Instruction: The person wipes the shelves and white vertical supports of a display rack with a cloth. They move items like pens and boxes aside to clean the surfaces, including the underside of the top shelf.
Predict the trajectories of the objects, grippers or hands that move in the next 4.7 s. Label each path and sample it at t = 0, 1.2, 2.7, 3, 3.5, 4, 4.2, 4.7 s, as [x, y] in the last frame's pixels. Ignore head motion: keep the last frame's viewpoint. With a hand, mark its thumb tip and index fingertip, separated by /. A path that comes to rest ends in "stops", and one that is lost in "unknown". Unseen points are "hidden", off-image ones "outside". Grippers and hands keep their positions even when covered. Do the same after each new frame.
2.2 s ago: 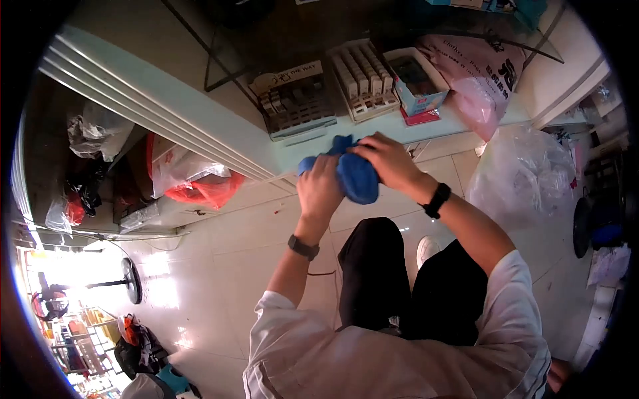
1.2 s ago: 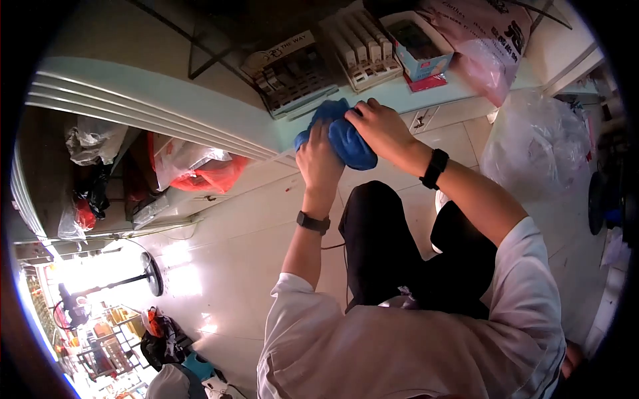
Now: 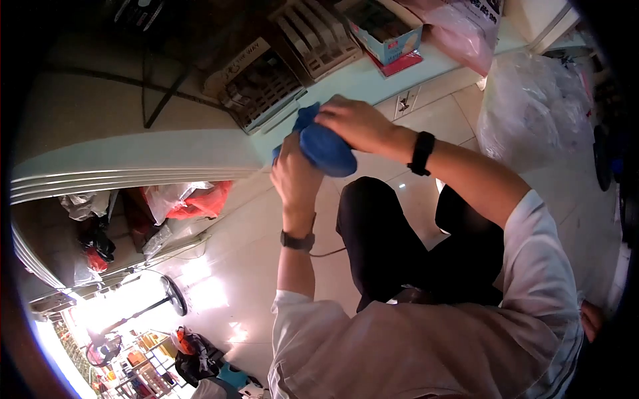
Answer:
blue cleaning cloth: [319, 142] [345, 118] [362, 99] [324, 104] [321, 126] [383, 143] [416, 109] [411, 109]
left hand: [320, 145]/[302, 134] [340, 123]/[329, 106] [348, 104]/[346, 91] [316, 104]/[309, 89] [314, 129]/[306, 119] [375, 150]/[377, 130] [409, 114]/[414, 101] [410, 119]/[408, 97]
right hand: [337, 130]/[318, 120] [359, 106]/[350, 96] [382, 92]/[369, 78] [334, 83]/[327, 79] [336, 111]/[319, 103] [400, 136]/[391, 126] [424, 104]/[430, 90] [418, 100]/[421, 90]

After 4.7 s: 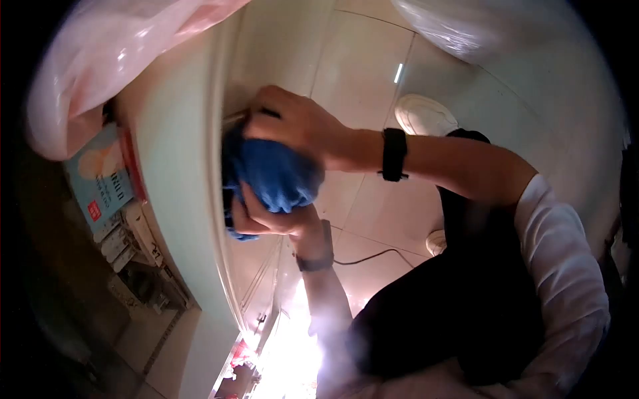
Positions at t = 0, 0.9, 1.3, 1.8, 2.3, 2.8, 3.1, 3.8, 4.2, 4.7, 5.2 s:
blue cleaning cloth: [270, 178] [294, 33] [267, 178] [272, 209] [272, 251] [263, 296] [275, 262] [292, 192] [278, 165] [298, 102] [305, 50]
left hand: [293, 160]/[241, 181] [298, 41]/outside [275, 178]/[242, 182] [276, 206]/[248, 213] [267, 233]/[261, 250] [248, 287]/[246, 297] [269, 257]/[266, 265] [293, 198]/[281, 199] [264, 175]/[238, 170] [296, 110]/[282, 90] [316, 50]/[308, 31]
right hand: [263, 148]/[246, 136] [311, 34]/[311, 11] [255, 151]/[246, 142] [267, 198]/[251, 189] [271, 245]/[254, 257] [266, 289]/[243, 305] [277, 250]/[264, 266] [302, 175]/[287, 174] [268, 141]/[254, 119] [296, 105]/[294, 80] [303, 57]/[306, 39]

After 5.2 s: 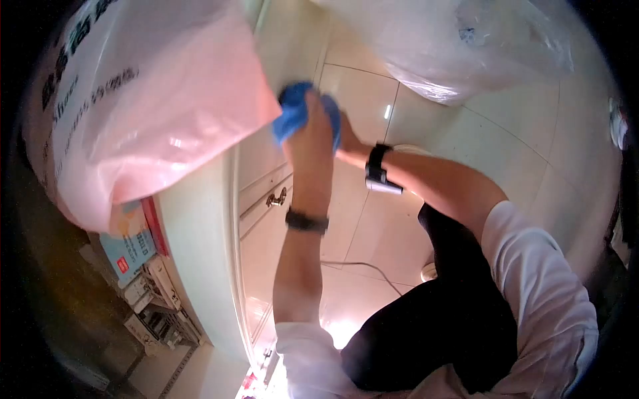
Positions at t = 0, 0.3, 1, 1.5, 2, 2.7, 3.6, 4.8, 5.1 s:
blue cleaning cloth: [303, 112] [313, 58] [304, 200] [316, 300] [235, 357] [235, 349] outside outside outside
left hand: [312, 111]/[304, 92] [303, 69]/[299, 41] [308, 202]/[301, 186] [334, 315]/[321, 320] [247, 358]/[223, 364] [241, 357]/[223, 360] outside outside outside
right hand: [301, 120]/[303, 100] [290, 68]/[299, 46] [297, 201]/[289, 196] [312, 279]/[292, 260] [253, 348]/[218, 356] [236, 333]/[216, 337] outside outside outside

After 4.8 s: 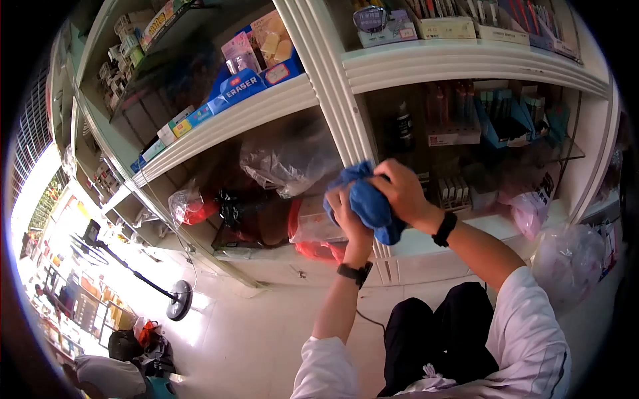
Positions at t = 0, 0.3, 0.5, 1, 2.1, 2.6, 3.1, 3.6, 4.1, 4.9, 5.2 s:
blue cleaning cloth: [367, 201] [368, 202] [353, 127] [357, 53] hidden hidden outside outside [189, 103] [172, 134] [175, 128]
left hand: [362, 195]/[352, 183] [364, 200]/[353, 189] [358, 131]/[341, 114] [362, 78]/[347, 56] unknown
right hand: [375, 188]/[373, 182] [377, 192]/[372, 184] [370, 125]/[358, 105] [384, 38]/[356, 21] unknown

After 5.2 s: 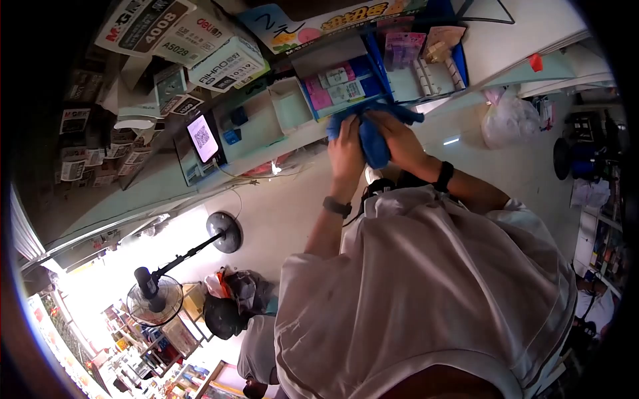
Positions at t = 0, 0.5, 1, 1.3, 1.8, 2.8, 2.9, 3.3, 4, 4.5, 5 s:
blue cleaning cloth: [369, 133] [329, 148] [293, 162] [277, 158] [344, 139] [462, 150] [499, 145] [557, 123] [552, 71] [568, 65] hidden
left hand: [356, 136]/[357, 119] [323, 146]/[318, 130] [285, 162]/[275, 150] [274, 154]/[263, 141] [335, 138]/[333, 127] [459, 131]/[460, 118] [495, 127]/[492, 111] [547, 150]/[562, 114] [524, 78]/[535, 62] [543, 70]/[559, 55] unknown
right hand: [378, 140]/[368, 114] [343, 151]/[328, 132] [302, 163]/[287, 151] [289, 157]/[276, 147] [359, 141]/[347, 126] [476, 143]/[456, 133] [504, 133]/[480, 131] [560, 117]/[548, 97] [568, 79]/[576, 64] [579, 68]/[585, 54] unknown

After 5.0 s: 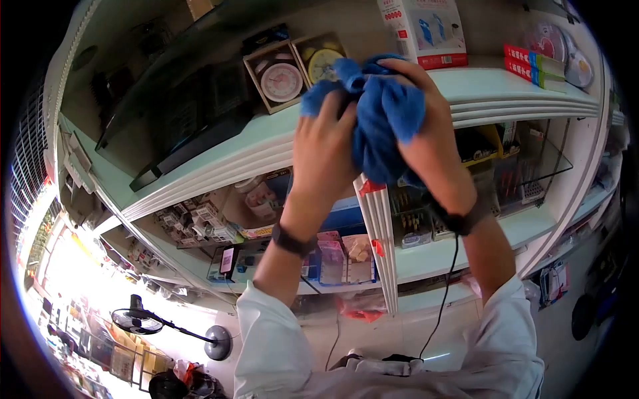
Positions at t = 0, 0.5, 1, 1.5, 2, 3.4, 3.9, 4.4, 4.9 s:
blue cleaning cloth: [377, 118] [347, 127] [353, 125] [344, 128] [171, 189] hidden hidden [390, 226] [379, 271]
left hand: [362, 139]/[358, 105] [324, 142]/[328, 104] [326, 141]/[335, 99] [324, 147]/[317, 110] [175, 199]/[163, 175] unknown
right hand: [376, 106]/[373, 80] [356, 108]/[351, 101] [359, 110]/[357, 96] [353, 110]/[345, 92] [169, 181]/[165, 180] unknown

